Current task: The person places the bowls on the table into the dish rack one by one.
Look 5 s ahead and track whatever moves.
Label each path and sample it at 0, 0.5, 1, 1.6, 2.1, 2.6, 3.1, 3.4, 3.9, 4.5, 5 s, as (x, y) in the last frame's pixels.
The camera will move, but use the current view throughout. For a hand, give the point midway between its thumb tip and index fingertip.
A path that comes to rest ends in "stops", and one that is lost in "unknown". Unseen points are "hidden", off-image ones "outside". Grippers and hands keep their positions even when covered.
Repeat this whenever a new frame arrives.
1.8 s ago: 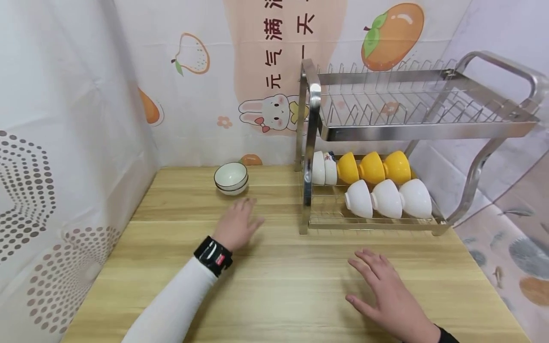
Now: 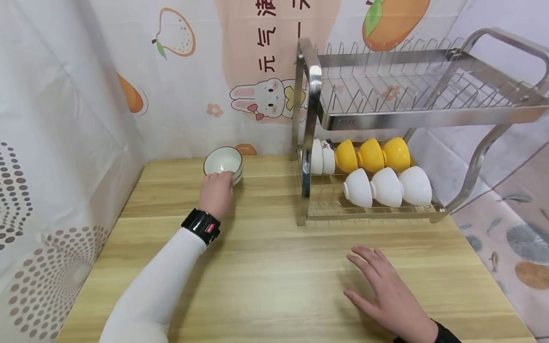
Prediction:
white bowl with dark rim: (223, 162) (261, 214) (308, 267) (318, 268) (332, 235) (340, 192) (332, 187) stops
left hand: (237, 180) (269, 239) (310, 300) (317, 300) (323, 277) (321, 276) (317, 272) (315, 272) (313, 272) (296, 257) (286, 252)
right hand: (353, 276) (337, 274) (325, 292) (331, 301) (344, 251) (352, 195) (344, 189) (344, 187) (345, 190) (359, 223) (355, 248)

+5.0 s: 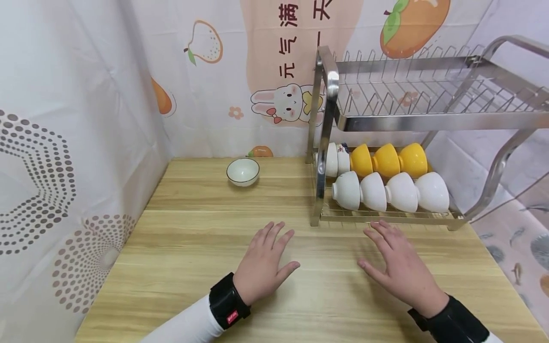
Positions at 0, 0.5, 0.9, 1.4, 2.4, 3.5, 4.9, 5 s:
white bowl with dark rim: (243, 172) (243, 172) (243, 172) (245, 170) (266, 201) (334, 268) (354, 170) (348, 170)
left hand: (300, 248) (273, 213) (259, 188) (255, 185) (272, 221) (332, 304) (332, 268) (331, 268)
right hand: (368, 249) (367, 258) (373, 266) (375, 267) (366, 271) (349, 304) (365, 175) (360, 174)

